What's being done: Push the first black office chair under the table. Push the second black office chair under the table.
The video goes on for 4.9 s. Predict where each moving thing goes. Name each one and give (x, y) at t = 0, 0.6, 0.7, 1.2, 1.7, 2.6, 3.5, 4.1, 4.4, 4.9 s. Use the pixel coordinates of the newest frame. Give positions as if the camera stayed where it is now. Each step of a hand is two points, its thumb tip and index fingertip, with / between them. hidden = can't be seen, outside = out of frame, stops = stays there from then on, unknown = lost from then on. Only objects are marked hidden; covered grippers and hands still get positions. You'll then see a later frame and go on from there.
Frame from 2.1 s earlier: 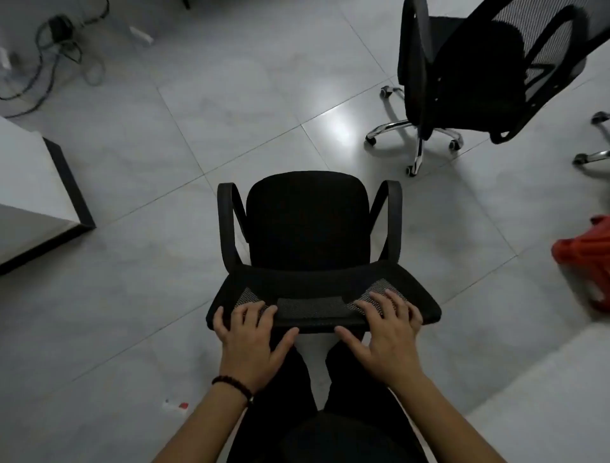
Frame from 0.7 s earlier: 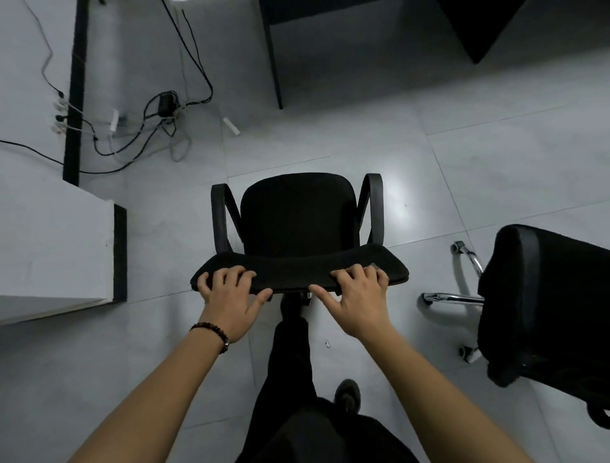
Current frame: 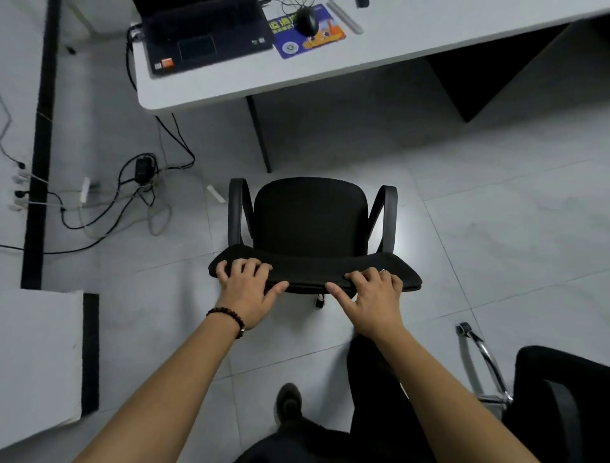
black mesh-back office chair: (311, 236) (336, 172) (337, 166) (333, 154) (334, 150) (337, 157) stops
black mesh-back office chair: (562, 406) (562, 406) (562, 406) (562, 406) (562, 406) (562, 406) (562, 406) (562, 406) outside outside
left hand: (281, 280)/(268, 269) (353, 167)/(334, 170) (353, 158)/(336, 160) (342, 139)/(326, 143) (336, 128)/(324, 130) (388, 238)/(399, 220) outside outside outside outside
right hand: (333, 284)/(349, 281) (396, 156)/(403, 163) (397, 146)/(402, 153) (384, 126)/(391, 134) (387, 124)/(392, 125) (484, 390)/(509, 394) outside outside outside outside

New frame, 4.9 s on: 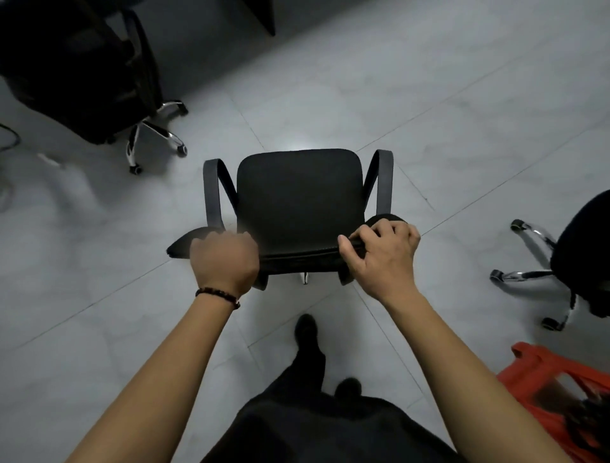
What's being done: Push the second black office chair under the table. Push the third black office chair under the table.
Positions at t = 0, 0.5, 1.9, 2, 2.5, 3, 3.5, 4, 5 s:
black mesh-back office chair: (300, 218) (283, 153) (249, 10) (247, 8) outside outside outside (258, 74) (258, 74)
left hand: (241, 235)/(238, 258) (231, 124)/(232, 148) outside outside outside outside outside outside (379, 80)/(396, 71)
right hand: (346, 236)/(356, 244) (323, 107)/(332, 126) outside outside outside outside outside outside (392, 209)/(435, 228)

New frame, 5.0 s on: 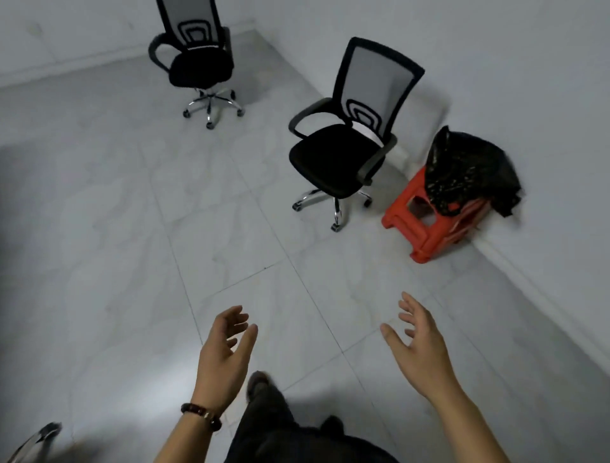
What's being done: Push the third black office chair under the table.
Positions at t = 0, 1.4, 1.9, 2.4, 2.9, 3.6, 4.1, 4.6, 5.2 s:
black mesh-back office chair: (348, 148) (348, 148) (343, 144) (326, 165) (294, 177) (271, 190) (226, 216) (156, 250) (42, 264)
left hand: (254, 327)/(245, 307) (396, 70)/(388, 70) (402, 84)/(392, 90) (380, 101)/(379, 116) (353, 111)/(342, 125) (317, 111)/(314, 130) (261, 132)/(259, 153) (163, 176)/(164, 197) outside/(3, 218)
right hand: (383, 328)/(401, 293) (431, 63)/(433, 57) (382, 51)/(378, 56) (375, 79)/(373, 84) (345, 89)/(338, 80) (303, 90)/(297, 100) (248, 113)/(241, 123) (160, 150)/(158, 158) (1, 171)/(8, 175)

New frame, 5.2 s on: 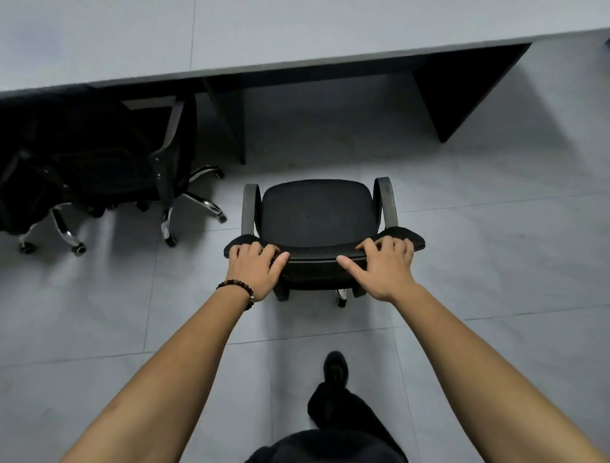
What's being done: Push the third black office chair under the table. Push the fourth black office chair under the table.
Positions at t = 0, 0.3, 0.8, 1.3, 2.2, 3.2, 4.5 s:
black mesh-back office chair: (317, 232) (313, 173) (280, 107) (283, 97) (302, 179) stops
left hand: (282, 253)/(276, 254) (286, 192)/(278, 197) (259, 117)/(253, 127) (261, 108)/(252, 121) (240, 137)/(234, 128) outside unknown
right hand: (343, 256)/(362, 249) (340, 189)/(356, 188) (302, 110)/(322, 121) (303, 105)/(319, 111) (348, 144)/(362, 133) outside unknown

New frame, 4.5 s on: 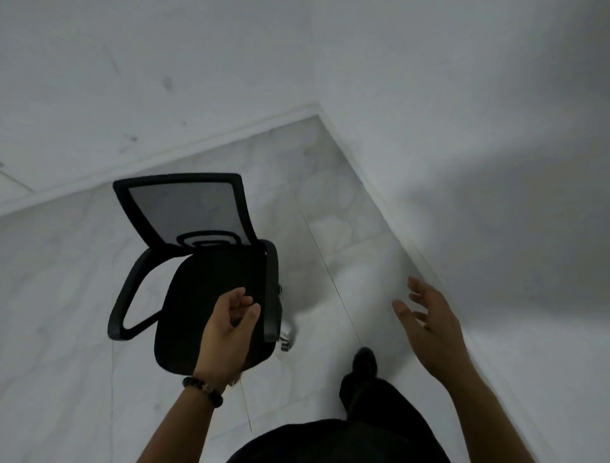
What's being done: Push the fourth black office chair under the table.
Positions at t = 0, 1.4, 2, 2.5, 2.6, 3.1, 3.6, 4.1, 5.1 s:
black mesh-back office chair: (208, 286) (208, 286) (215, 284) (212, 305) (207, 321) (150, 401) outside outside outside
left hand: (254, 308)/(244, 289) (158, 148)/(150, 162) (214, 177)/(225, 197) (219, 209)/(230, 230) (213, 227)/(223, 246) (135, 320)/(149, 340) outside outside outside
right hand: (397, 304)/(407, 277) (129, 124)/(113, 132) (179, 175)/(179, 192) (187, 196)/(184, 213) (179, 212)/(177, 226) (96, 299)/(103, 306) outside outside outside

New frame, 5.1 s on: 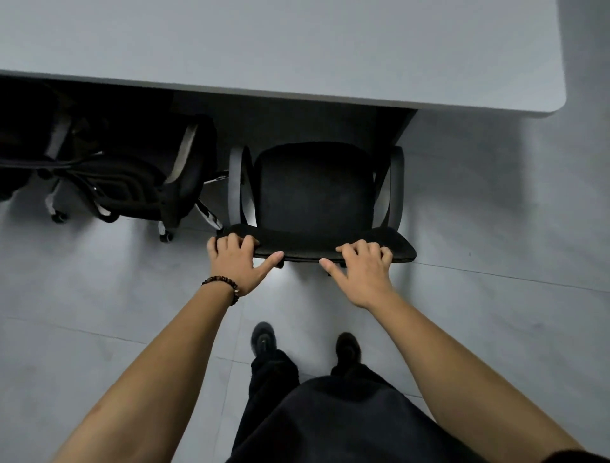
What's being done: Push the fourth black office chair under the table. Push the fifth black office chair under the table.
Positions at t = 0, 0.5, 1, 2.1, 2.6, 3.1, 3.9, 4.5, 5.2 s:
black mesh-back office chair: (315, 205) (312, 173) (311, 186) (308, 174) (308, 174) (308, 174) hidden hidden hidden
left hand: (278, 252)/(253, 249) (258, 197)/(240, 194) (260, 214)/(239, 213) (209, 221)/(211, 200) (419, 203)/(430, 176) outside outside outside outside
right hand: (326, 257)/(341, 250) (297, 209)/(322, 208) (300, 222)/(325, 223) (344, 297)/(380, 288) (518, 387)/(566, 393) outside outside outside outside

